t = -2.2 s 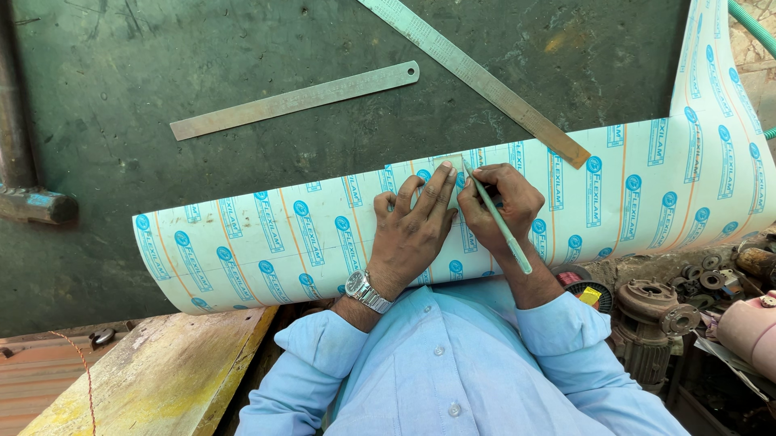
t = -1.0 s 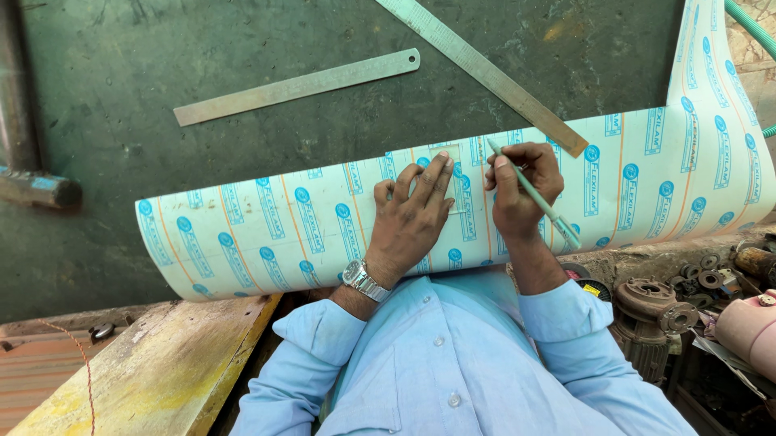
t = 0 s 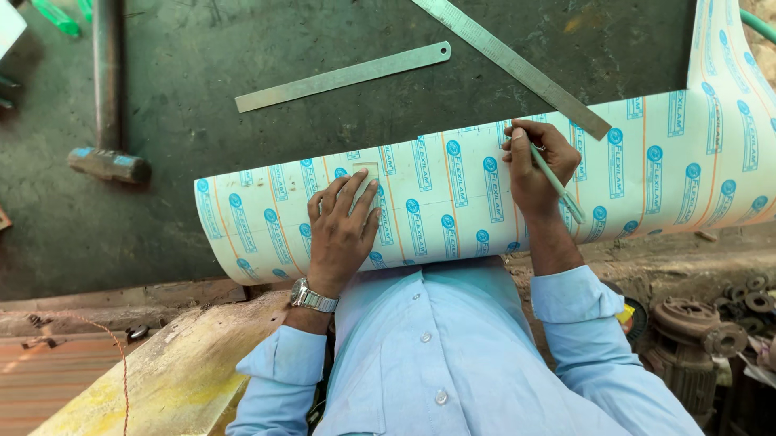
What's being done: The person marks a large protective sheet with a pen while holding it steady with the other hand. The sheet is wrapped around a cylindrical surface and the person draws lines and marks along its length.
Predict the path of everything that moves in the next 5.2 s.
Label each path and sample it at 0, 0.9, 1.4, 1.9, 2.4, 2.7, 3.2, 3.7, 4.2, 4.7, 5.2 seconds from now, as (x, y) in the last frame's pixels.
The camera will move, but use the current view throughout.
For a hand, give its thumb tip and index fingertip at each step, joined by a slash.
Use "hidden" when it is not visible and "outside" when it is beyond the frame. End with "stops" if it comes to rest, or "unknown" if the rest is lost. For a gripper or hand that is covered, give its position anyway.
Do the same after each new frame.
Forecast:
green ballpoint pen: (548, 172) (507, 194) (474, 205) (473, 202) (471, 203) (469, 203) (472, 205) (472, 200) (472, 188) stops
small clear rectangular template: (366, 185) (450, 168) (456, 156) (455, 156) (454, 155) (453, 155) (453, 155) (356, 191) (332, 210) stops
left hand: (377, 212)/(374, 184) (433, 193)/(453, 165) (451, 185)/(454, 148) (451, 184)/(455, 150) (453, 186)/(454, 152) (452, 187)/(452, 150) (454, 184)/(454, 145) (361, 209)/(351, 181) (340, 226)/(328, 203) stops
right hand: (518, 129)/(515, 122) (489, 149)/(493, 142) (466, 170)/(465, 153) (467, 170)/(466, 153) (466, 171)/(466, 153) (464, 171)/(465, 153) (465, 172)/(466, 156) (452, 160)/(464, 155) (453, 149)/(460, 146) stops

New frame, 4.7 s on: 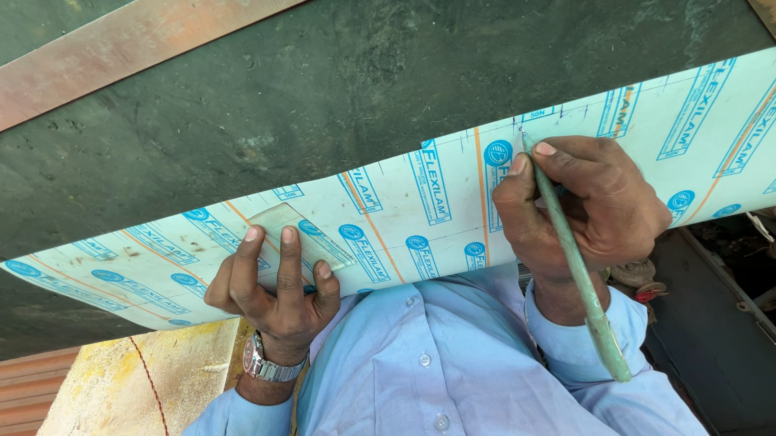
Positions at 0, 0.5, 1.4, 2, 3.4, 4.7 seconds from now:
green ballpoint pen: (572, 252) (566, 253) (632, 254) (634, 243) (656, 246) (649, 250)
small clear rectangular template: (301, 241) (298, 240) (302, 239) (301, 236) (553, 177) (533, 161)
left hand: (321, 264)/(291, 229) (320, 262)/(288, 228) (322, 261)/(291, 226) (321, 260)/(288, 224) (524, 199)/(572, 157) (510, 196)/(534, 156)
right hand: (524, 151)/(543, 150) (518, 153)/(539, 152) (585, 141)/(605, 145) (589, 135)/(610, 140) (608, 150)/(626, 159) (601, 157)/(617, 161)

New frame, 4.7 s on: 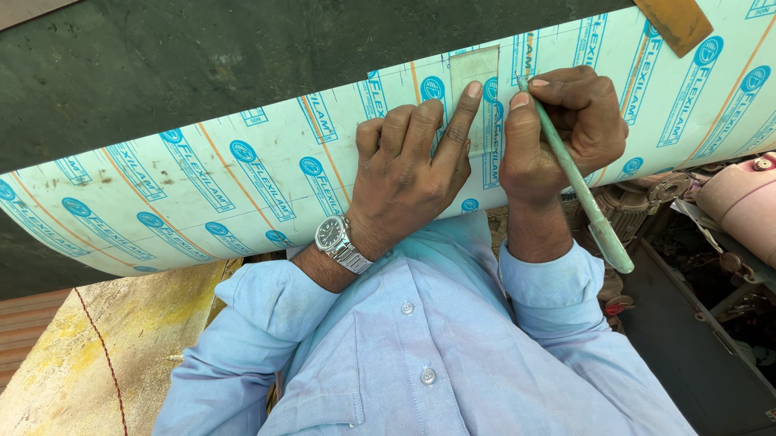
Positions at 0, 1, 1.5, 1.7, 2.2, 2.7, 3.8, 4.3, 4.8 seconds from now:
green ballpoint pen: (572, 174) (540, 161) (557, 162) (569, 154) (483, 168) (513, 161) (491, 172) stops
small clear rectangular template: (474, 99) (386, 155) (375, 162) (329, 175) (221, 191) (213, 187) (460, 95) stops
left hand: (459, 138)/(472, 88) (387, 187)/(383, 144) (374, 191)/(371, 151) (334, 204)/(321, 167) (243, 212)/(205, 178) (235, 213)/(198, 175) (440, 146)/(454, 93) stops
right hand: (529, 95)/(541, 96) (505, 78)/(516, 85) (522, 74)/(535, 83) (538, 71)/(547, 71) (457, 94)/(474, 87) (486, 82)/(503, 87) (473, 95)/(480, 88) stops

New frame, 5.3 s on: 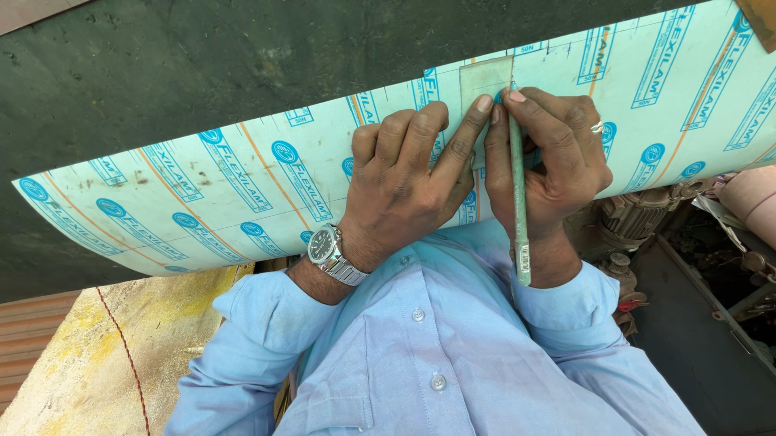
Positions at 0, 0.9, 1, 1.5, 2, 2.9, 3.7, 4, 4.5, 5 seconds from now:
green ballpoint pen: (519, 184) (554, 170) (552, 172) (546, 165) (556, 172) (500, 170) (491, 189) (447, 191) (458, 177) (461, 177)
small clear rectangular template: (486, 102) (330, 206) (329, 208) (328, 208) (281, 211) (269, 212) (266, 210) (272, 209) (269, 202) (271, 202)
left hand: (465, 154)/(482, 101) (333, 227)/(325, 198) (334, 228)/(322, 198) (335, 231)/(319, 199) (292, 233)/(270, 199) (280, 234)/(261, 204) (278, 230)/(263, 199) stops
right hand: (499, 103)/(512, 99) (516, 83)/(537, 87) (515, 87)/(533, 88) (511, 82)/(525, 82) (522, 87)/(537, 91) (463, 89)/(478, 89) (454, 109)/(467, 106) (416, 106)/(434, 96) (417, 95)/(427, 95) (419, 94)/(427, 94)

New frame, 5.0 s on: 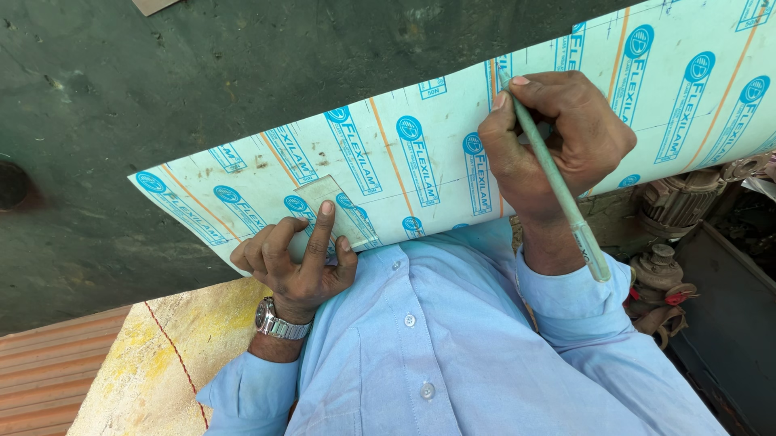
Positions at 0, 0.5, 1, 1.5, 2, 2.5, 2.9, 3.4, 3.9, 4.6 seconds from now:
green ballpoint pen: (554, 176) (559, 173) (570, 180) (525, 240) (491, 193) (494, 193) (499, 190) (502, 187) (505, 189) (451, 207)
small clear rectangular template: (332, 212) (334, 210) (332, 210) (331, 220) (317, 217) (314, 215) (317, 213) (317, 211) (317, 212) (314, 217)
left hand: (344, 237)/(323, 205) (344, 236)/(324, 205) (344, 235)/(325, 204) (341, 237)/(324, 203) (330, 236)/(309, 202) (332, 229)/(310, 194) (329, 238)/(307, 206) stops
right hand: (504, 92)/(515, 92) (506, 88)/(521, 87) (516, 97)/(534, 94) (478, 139)/(484, 129) (457, 124)/(473, 117) (450, 117)/(463, 117) (455, 113)/(469, 111) (455, 112)/(469, 108) (461, 111)/(477, 112) (404, 131)/(416, 132)

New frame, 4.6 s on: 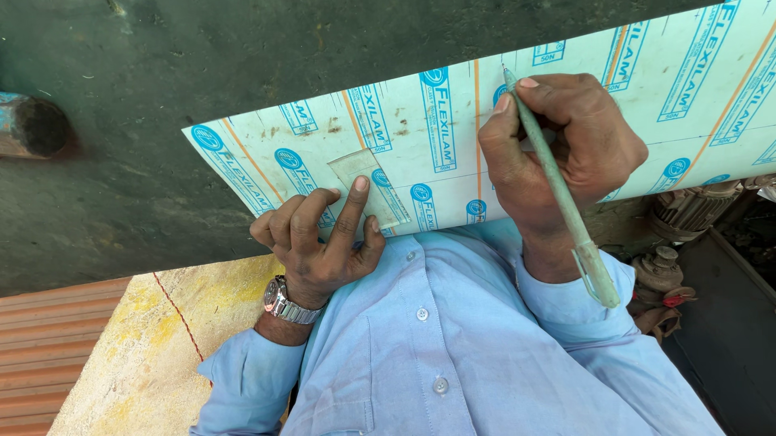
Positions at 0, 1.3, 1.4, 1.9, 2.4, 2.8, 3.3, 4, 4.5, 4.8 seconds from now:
green ballpoint pen: (558, 187) (576, 188) (556, 194) (495, 195) (495, 188) (497, 187) (469, 200) (444, 199) (451, 199) (437, 213)
small clear rectangular template: (369, 191) (372, 194) (370, 191) (351, 191) (321, 195) (319, 196) (320, 196) (315, 201) (324, 195) (323, 198)
left hand: (376, 215)/(361, 178) (375, 218)/(366, 181) (372, 221)/(365, 186) (351, 222)/(340, 187) (326, 221)/(310, 187) (327, 219)/(311, 183) (325, 221)/(310, 187) (325, 217)/(309, 181) (327, 220)/(312, 186) (325, 222)/(312, 189)
right hand: (509, 93)/(527, 93) (526, 99)/(539, 89) (508, 121)/(518, 106) (453, 109)/(474, 110) (453, 100)/(468, 102) (458, 103)/(470, 104) (426, 113)/(443, 117) (401, 116)/(413, 119) (407, 115)/(417, 117) (389, 127)/(404, 132)

